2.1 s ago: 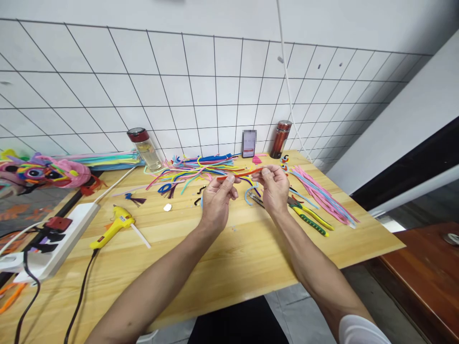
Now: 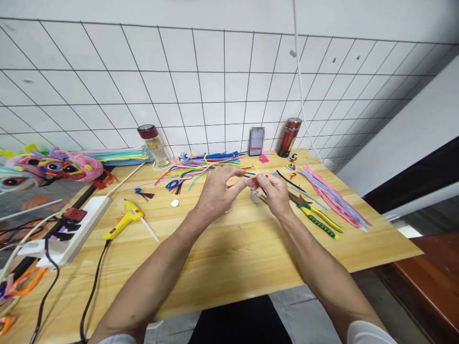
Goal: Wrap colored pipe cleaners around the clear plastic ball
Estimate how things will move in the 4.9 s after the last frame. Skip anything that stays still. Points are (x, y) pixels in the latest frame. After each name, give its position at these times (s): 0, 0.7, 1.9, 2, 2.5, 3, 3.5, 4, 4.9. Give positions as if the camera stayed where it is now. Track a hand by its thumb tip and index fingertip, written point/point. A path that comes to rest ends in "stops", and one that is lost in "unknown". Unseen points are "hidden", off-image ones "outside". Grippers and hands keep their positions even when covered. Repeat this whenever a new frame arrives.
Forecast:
short red pipe cleaner: (252, 176) (261, 182) (250, 182) (250, 181) (258, 183) (259, 183) (258, 186) (259, 183) (259, 175)
clear plastic ball with blue and red wrapping: hidden hidden hidden hidden hidden hidden (211, 194) (211, 194) (223, 197)
left hand: (249, 180)/(247, 176) (254, 189)/(250, 199) (253, 187)/(250, 196) (253, 188)/(250, 197) (253, 190)/(241, 202) (255, 192)/(245, 205) (252, 196)/(242, 209) (250, 196)/(241, 207) (233, 211)/(216, 184)
right hand: (259, 174)/(253, 183) (265, 170)/(262, 181) (253, 178)/(251, 185) (253, 178)/(252, 186) (265, 167)/(255, 177) (265, 164)/(259, 177) (262, 164)/(261, 178) (266, 162)/(263, 173) (258, 169)/(259, 170)

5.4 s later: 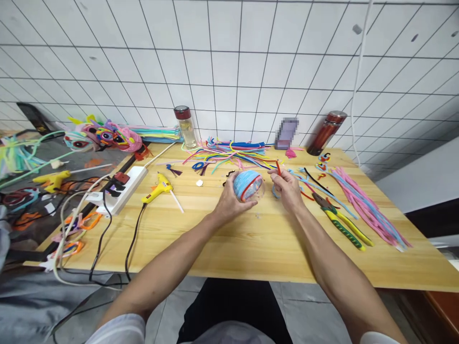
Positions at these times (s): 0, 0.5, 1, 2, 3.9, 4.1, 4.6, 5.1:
short red pipe cleaner: (278, 168) (273, 174) (270, 178) (262, 166) (257, 166) (257, 164) (256, 184) (247, 190)
left hand: (255, 202)/(238, 171) (244, 193)/(241, 173) (248, 199)/(242, 178) (233, 177)/(234, 175) unknown
right hand: (271, 174)/(269, 173) (267, 176)/(264, 177) (264, 179)/(266, 185) (263, 170)/(264, 173) (257, 170)/(263, 174) (261, 167)/(265, 172) (250, 188)/(255, 189) (251, 189)/(255, 192)

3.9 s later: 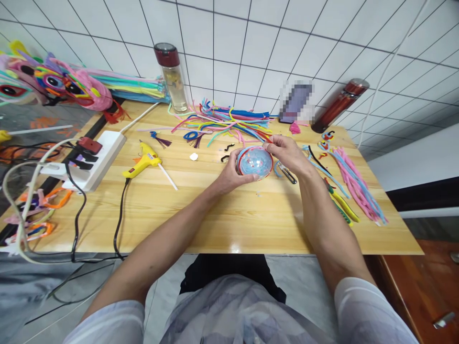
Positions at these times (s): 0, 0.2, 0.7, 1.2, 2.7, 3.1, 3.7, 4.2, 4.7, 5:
short red pipe cleaner: (264, 140) (264, 138) (264, 162) (253, 168) (258, 167) (259, 166) (253, 159) (253, 158) (251, 154) (248, 157)
right hand: (264, 145)/(270, 150) (269, 142)/(272, 149) (257, 166)/(261, 168) (258, 167)/(261, 171) (262, 168)/(264, 171) (265, 167)/(262, 168) (273, 162)/(271, 161) (270, 164)/(273, 161) (269, 162)/(268, 152) (269, 160)/(264, 151)

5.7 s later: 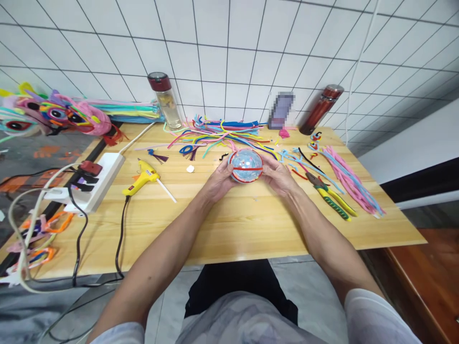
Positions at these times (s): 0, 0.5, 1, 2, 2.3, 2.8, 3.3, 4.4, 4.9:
short red pipe cleaner: (247, 169) (249, 171) (248, 169) (246, 168) (244, 165) (251, 184) stops
clear plastic ball with blue and red wrapping: (246, 166) (245, 167) (244, 167) (238, 171) (240, 171) (219, 156) (229, 160) (119, 140) (3, 172)
yellow hot glue gun: (144, 177) (144, 177) (144, 177) (144, 177) (144, 177) (144, 177) (144, 177) (144, 177) (155, 179)
left hand: (235, 165)/(239, 153) (234, 166)/(237, 157) (233, 166)/(235, 159) (234, 163)/(233, 157) (244, 173)/(236, 158) (226, 159)/(208, 147) (232, 164)/(221, 150) (125, 154)/(79, 115) outside
right hand: (260, 167)/(255, 155) (258, 170)/(255, 157) (258, 170)/(254, 160) (250, 172)/(248, 167) (260, 164)/(257, 167) (274, 170)/(274, 171) (317, 171)/(311, 169) unknown

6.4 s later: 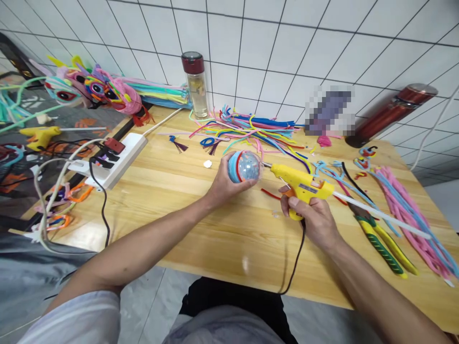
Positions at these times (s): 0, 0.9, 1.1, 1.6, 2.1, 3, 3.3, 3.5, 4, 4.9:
short red pipe cleaner: (270, 194) (270, 194) (270, 194) (270, 194) (270, 194) (276, 194) (266, 204) (263, 206) stops
yellow hot glue gun: (301, 184) (305, 189) (304, 188) (303, 176) (279, 186) (299, 183) (314, 190) (308, 196) stops
left hand: (255, 182)/(236, 153) (251, 181)/(237, 154) (250, 180)/(237, 154) (242, 172)/(230, 147) (240, 168)/(231, 155) (284, 189)/(272, 190) (274, 189)/(267, 192) (269, 190)/(263, 197) stops
right hand: (285, 198)/(280, 194) (291, 200)/(285, 194) (289, 198)/(285, 193) (288, 187)/(290, 183) (279, 195)/(281, 188) (287, 197)/(295, 191) (301, 202)/(296, 201) (297, 209)/(290, 203) (298, 212)/(291, 205) (298, 208)/(292, 210)

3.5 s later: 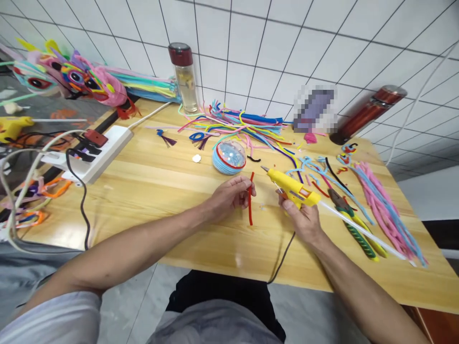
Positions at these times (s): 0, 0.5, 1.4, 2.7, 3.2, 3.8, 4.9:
short red pipe cleaner: (250, 200) (248, 200) (247, 200) (247, 199) (247, 199) (245, 192) (233, 168)
yellow hot glue gun: (293, 189) (293, 194) (292, 190) (292, 191) (290, 191) (298, 196) (285, 206)
left hand: (255, 183)/(250, 190) (254, 181)/(251, 189) (254, 182)/(250, 190) (253, 182)/(250, 190) (253, 181)/(250, 190) (249, 174)/(245, 183) (233, 152)/(230, 161)
right hand: (281, 201)/(276, 196) (283, 204)/(277, 198) (283, 200)/(278, 202) (283, 201)/(278, 204) (281, 201)/(278, 205) (287, 206)/(283, 203) (276, 217)/(275, 218)

